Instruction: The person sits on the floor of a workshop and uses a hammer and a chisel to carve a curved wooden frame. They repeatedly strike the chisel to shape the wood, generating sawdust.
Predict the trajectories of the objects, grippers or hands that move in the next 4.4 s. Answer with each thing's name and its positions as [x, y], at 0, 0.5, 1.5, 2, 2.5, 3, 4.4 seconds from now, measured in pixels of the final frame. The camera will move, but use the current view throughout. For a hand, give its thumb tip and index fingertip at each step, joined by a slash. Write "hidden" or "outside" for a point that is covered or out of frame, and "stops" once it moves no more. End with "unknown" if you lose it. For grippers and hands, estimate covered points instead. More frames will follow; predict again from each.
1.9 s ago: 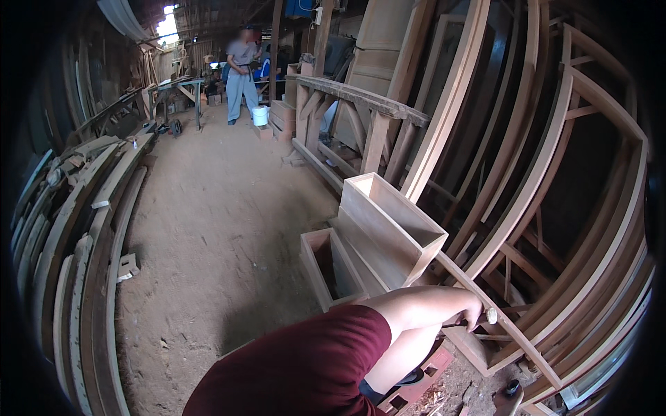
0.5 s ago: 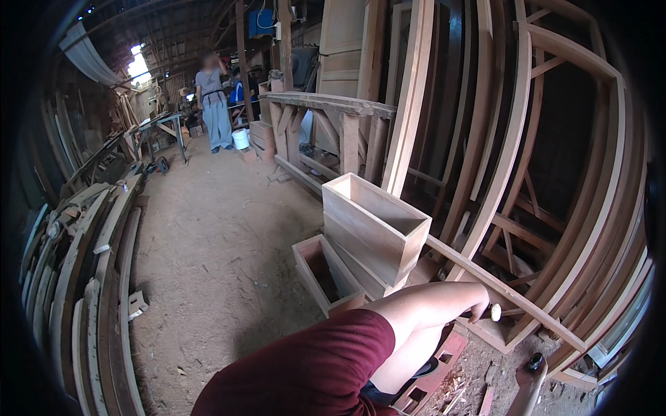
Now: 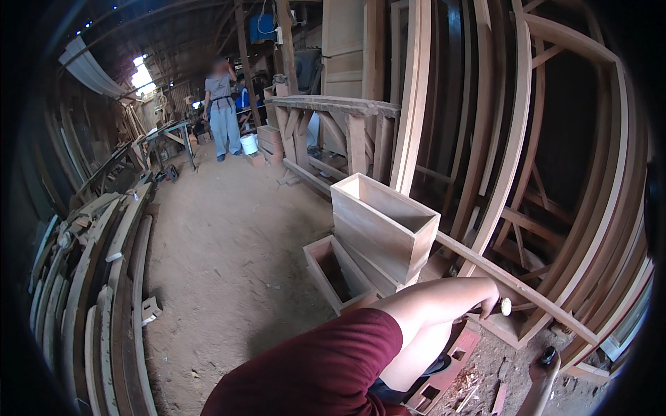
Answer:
black-handled ball-peen hammer: [548, 356] [554, 366] [552, 408] outside [543, 410] [522, 406] [509, 350]
wooden-handled chisel: [502, 308] [509, 305] [492, 298] [484, 306] stops
right hand: [554, 348]/[552, 350] [562, 354]/[559, 357] [570, 383]/[564, 384] [562, 409]/[557, 406] [555, 396]/[548, 392] [531, 393]/[528, 395] [518, 337]/[508, 346]

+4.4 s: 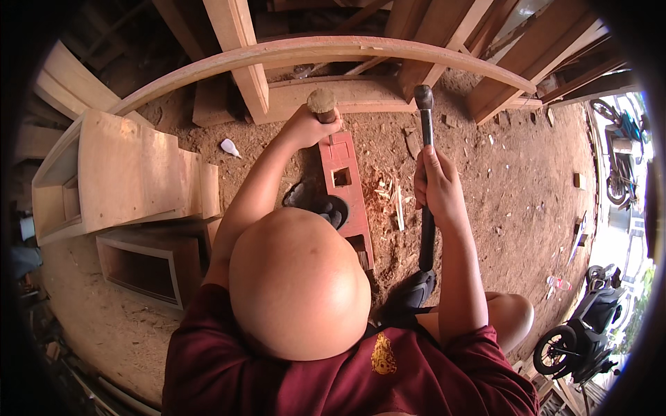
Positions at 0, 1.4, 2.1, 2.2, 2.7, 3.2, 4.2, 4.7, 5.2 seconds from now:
black-handled ball-peen hammer: [429, 177] [519, 119] [420, 179] [420, 176] [420, 176] [422, 175] [431, 160] [374, 152] [510, 189]
wooden-handled chisel: [326, 113] [339, 121] [323, 111] [319, 111] [311, 113] [310, 116] [319, 138] [325, 130] [344, 111]
left hand: [341, 123]/[337, 122] [346, 132]/[341, 129] [339, 116]/[328, 127] [338, 115]/[327, 126] [331, 116]/[319, 127] [325, 123]/[322, 118] [330, 144]/[328, 136] [337, 137]/[329, 132] [347, 130]/[342, 119]
right hand: [430, 147]/[420, 168] [544, 100]/[502, 119] [418, 151]/[412, 171] [420, 148]/[414, 168] [417, 150]/[413, 170] [421, 147]/[414, 168] [427, 133]/[420, 156] [372, 159]/[382, 164] [510, 186]/[501, 196]

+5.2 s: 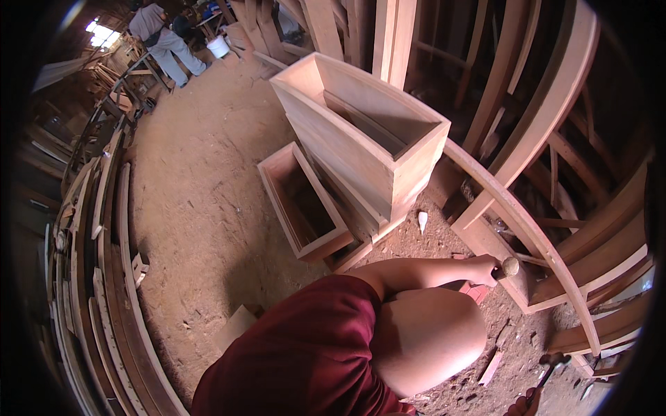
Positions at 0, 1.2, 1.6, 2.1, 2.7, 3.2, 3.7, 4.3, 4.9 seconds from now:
black-handled ball-peen hammer: [538, 390] [525, 414] [534, 391] [528, 395] [526, 411] outside outside outside outside
wooden-handled chisel: [501, 271] [547, 298] [510, 267] [515, 305] [506, 294] [523, 288] [487, 257] [496, 260] [496, 254]
left hand: [492, 284]/[494, 275] [533, 294]/[542, 291] [493, 277]/[500, 271] [496, 315]/[502, 308] [491, 303]/[497, 297] [509, 295]/[516, 292] [490, 269]/[492, 266] [501, 272]/[493, 267] [501, 266]/[498, 264]
right hand: [540, 389]/[530, 391] [551, 391]/[543, 394] [559, 389]/[547, 388] [554, 395]/[543, 393] [549, 412]/[539, 409] outside outside [543, 399]/[541, 395] [541, 405]/[540, 400]

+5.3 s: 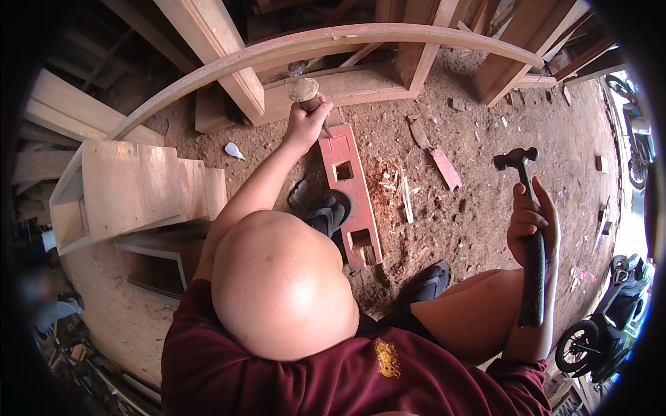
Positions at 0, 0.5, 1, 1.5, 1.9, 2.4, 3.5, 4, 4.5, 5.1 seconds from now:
black-handled ball-peen hammer: [532, 229] [530, 229] [525, 225] [476, 224] [429, 89] [475, 180] [521, 199] [493, 190] [370, 135] [497, 187]
wooden-handled chisel: [311, 104] [315, 106] [309, 106] [323, 110] [326, 115] [329, 102] [305, 106] [326, 103] [329, 117] [321, 103]
left hand: [330, 103]/[325, 107] [334, 108]/[330, 109] [328, 105]/[323, 110] [341, 111]/[333, 120] [345, 115]/[338, 122] [346, 104]/[341, 105] [325, 100]/[323, 108] [344, 104]/[335, 118] [348, 112]/[343, 113] [341, 98]/[338, 110]
right hand: [537, 183]/[526, 186] [534, 182]/[523, 184] [530, 178]/[518, 182] [475, 187]/[470, 201] [408, 88]/[398, 102] [454, 150]/[456, 168] [521, 169]/[514, 185] [486, 161]/[484, 180] [366, 140]/[383, 143] [499, 150]/[488, 175]

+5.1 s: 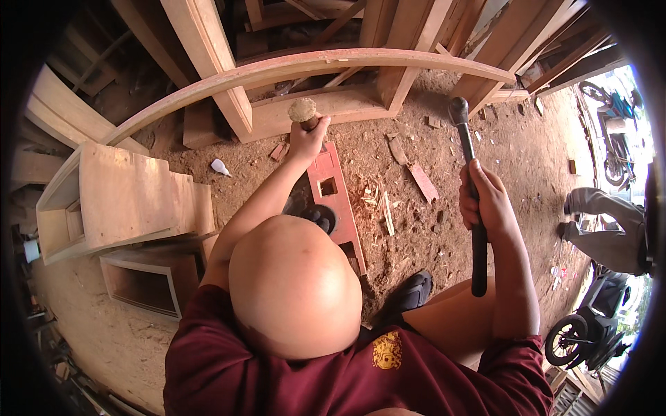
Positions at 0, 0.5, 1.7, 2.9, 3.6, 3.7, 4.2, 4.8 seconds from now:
black-handled ball-peen hammer: [473, 192] [477, 200] [485, 211] [478, 220] [475, 220] [475, 219] [454, 210] [335, 166]
wooden-handled chisel: [309, 122] [316, 123] [290, 125] [298, 136] [294, 139] [293, 139] [300, 141] [291, 159]
left hand: [327, 117]/[324, 129] [334, 121]/[328, 131] [306, 120]/[303, 123] [309, 143]/[306, 132] [308, 144]/[301, 134] [307, 144]/[299, 134] [315, 144]/[310, 144] [321, 151]/[317, 150]
right hand: [474, 160]/[466, 183] [476, 167]/[468, 191] [486, 188]/[477, 209] [477, 195]/[470, 215] [474, 193]/[467, 212] [473, 192]/[466, 212] [446, 188]/[444, 207] [331, 168]/[349, 168]

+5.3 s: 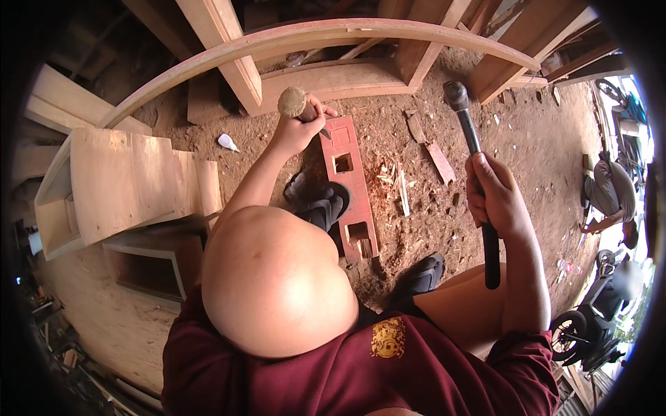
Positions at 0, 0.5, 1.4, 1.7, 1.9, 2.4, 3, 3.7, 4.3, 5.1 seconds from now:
black-handled ball-peen hammer: [481, 179] [487, 181] [460, 143] [447, 134] [435, 96] [431, 170] [474, 186] [469, 183] [468, 181] [485, 111]
wooden-handled chisel: [306, 113] [308, 116] [302, 135] [307, 137] [310, 129] [309, 118] [324, 116] [322, 117] [330, 119] [346, 117]
left hand: [325, 115]/[320, 115] [326, 118]/[322, 118] [323, 135]/[318, 135] [327, 136]/[321, 137] [333, 131]/[327, 131] [324, 124]/[322, 112] [337, 124]/[335, 118] [336, 123]/[334, 120] [342, 127]/[339, 123] [350, 131]/[345, 120]
right hand: [477, 155]/[473, 180] [484, 160]/[478, 184] [456, 119]/[449, 153] [439, 112]/[435, 143] [409, 110]/[413, 133] [419, 158]/[423, 174] [472, 162]/[469, 187] [466, 158]/[465, 184] [465, 156]/[461, 181] [460, 109]/[441, 123]

